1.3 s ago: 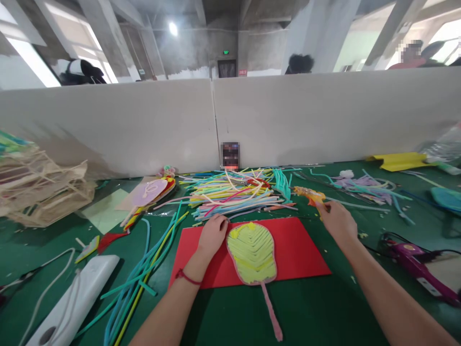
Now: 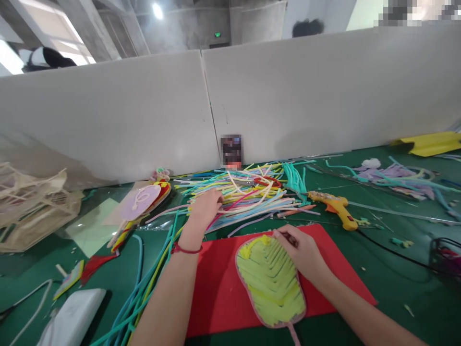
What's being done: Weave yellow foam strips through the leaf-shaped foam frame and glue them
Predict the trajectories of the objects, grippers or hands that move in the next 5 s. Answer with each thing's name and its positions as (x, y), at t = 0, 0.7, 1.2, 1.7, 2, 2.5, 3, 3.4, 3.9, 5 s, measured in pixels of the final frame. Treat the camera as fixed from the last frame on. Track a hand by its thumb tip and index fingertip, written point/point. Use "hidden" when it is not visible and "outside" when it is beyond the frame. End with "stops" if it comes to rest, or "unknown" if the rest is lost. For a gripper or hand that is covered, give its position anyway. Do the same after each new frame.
pink-rimmed leaf-shaped fan, yellow with a teal back: (271, 279) (271, 281) (271, 280) (270, 279) (271, 279) (269, 281) (269, 280) (269, 281) (264, 258) (268, 257)
long yellow fuzzy strip: hidden (230, 179) (225, 149) (337, 236) (305, 224) (293, 230) (289, 231) (290, 232) (310, 229) (309, 227)
left hand: (219, 205)/(222, 204) (209, 180)/(211, 177) (199, 173)/(201, 166) (269, 226)/(276, 230) (248, 241)/(250, 249) (246, 242)/(242, 245) (244, 251)/(240, 247) (246, 250)/(246, 248) (253, 223)/(255, 224) (255, 230)/(257, 233)
right hand: (275, 233)/(277, 240) (276, 232)/(277, 240) (276, 232)/(277, 241) (291, 223)/(278, 222) (284, 225)/(281, 225) (279, 231)/(278, 227) (277, 234)/(275, 230) (277, 233)/(276, 231) (282, 224)/(279, 226) (284, 226)/(282, 229)

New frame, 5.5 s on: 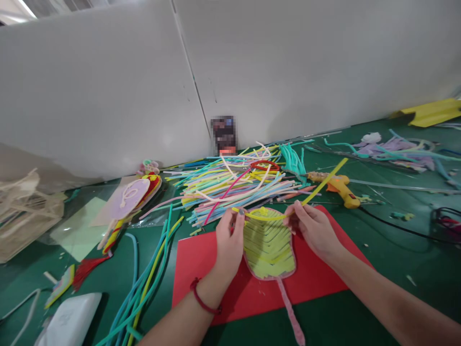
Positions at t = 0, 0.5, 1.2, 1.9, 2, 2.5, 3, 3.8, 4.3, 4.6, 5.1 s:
long yellow fuzzy strip: (298, 207) (297, 212) (308, 203) (311, 199) (332, 202) (331, 194) (311, 203) (343, 279) (317, 217) (320, 214) (336, 227)
left hand: (241, 213)/(245, 216) (247, 215)/(253, 210) (236, 214)/(242, 214) (241, 213)/(244, 213) (244, 215)/(248, 215) (272, 244)/(283, 241) (276, 247)/(283, 247) (225, 213)/(231, 209) (229, 214)/(235, 212) (238, 223)/(239, 208) (242, 229)/(244, 213)
right hand: (294, 203)/(285, 215) (292, 206)/(285, 214) (294, 205)/(282, 207) (288, 210)/(280, 213) (282, 214)/(275, 212) (294, 206)/(285, 217) (292, 206)/(284, 218) (275, 253)/(259, 248) (271, 254)/(257, 253) stops

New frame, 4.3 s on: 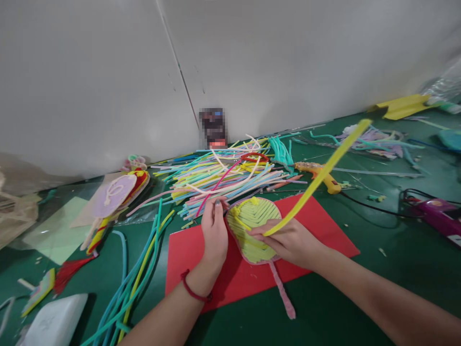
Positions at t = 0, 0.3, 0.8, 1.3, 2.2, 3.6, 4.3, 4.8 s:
long yellow fuzzy strip: (303, 201) (305, 198) (320, 208) (304, 205) (301, 204) (327, 206) (337, 238) (338, 245)
left hand: (219, 203)/(226, 201) (229, 213)/(230, 198) (233, 218)/(235, 203) (232, 218)/(237, 207) (232, 214)/(234, 203) (249, 213)/(250, 200) (242, 208)/(244, 200) (246, 210)/(247, 202)

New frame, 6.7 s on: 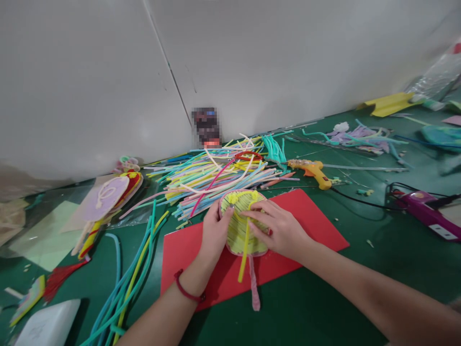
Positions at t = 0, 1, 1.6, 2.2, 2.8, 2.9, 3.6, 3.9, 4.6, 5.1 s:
long yellow fuzzy strip: (249, 221) (249, 207) (248, 203) (247, 206) (245, 206) (245, 207) (244, 213) stops
left hand: (233, 207)/(232, 199) (232, 206)/(231, 198) (230, 205)/(229, 198) (241, 210)/(228, 195) (233, 207)/(218, 193) stops
right hand: (253, 224)/(242, 215) (255, 222)/(245, 218) (256, 226)/(244, 223) (255, 230)/(243, 230) (258, 234)/(255, 231) (258, 232)/(253, 232) (256, 236)/(261, 233) (256, 270)/(267, 255) (261, 224)/(250, 229) (251, 244)/(238, 233)

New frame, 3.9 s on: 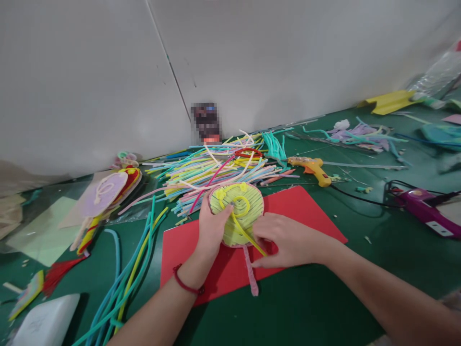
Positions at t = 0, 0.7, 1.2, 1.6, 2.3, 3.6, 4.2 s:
pink-rimmed leaf-shaped fan, yellow with a teal back: (238, 214) (237, 214) (238, 215) (238, 215) (237, 215) (245, 217) (248, 214)
right hand: (255, 265)/(266, 251) (260, 220)/(249, 225) (250, 239)/(237, 228) (248, 243)/(236, 232) (251, 236)/(235, 232) (252, 210)/(252, 186) (257, 205)/(253, 190)

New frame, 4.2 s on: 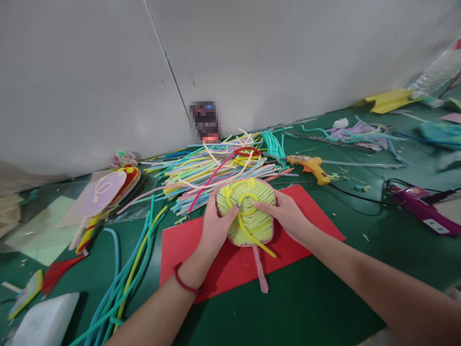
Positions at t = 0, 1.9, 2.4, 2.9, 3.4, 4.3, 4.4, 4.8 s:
pink-rimmed leaf-shaped fan, yellow with a teal back: (246, 212) hidden hidden hidden (243, 199) (246, 206) (247, 206) (251, 213)
long yellow fuzzy strip: (243, 207) hidden hidden hidden (237, 203) (245, 204) (245, 204) (281, 169)
right hand: (255, 204)/(252, 189) (273, 183)/(261, 188) (272, 183)/(260, 188) (271, 184)/(259, 188) (275, 181)/(261, 187) (263, 195)/(261, 185) (260, 198)/(258, 195) (273, 190)/(269, 194)

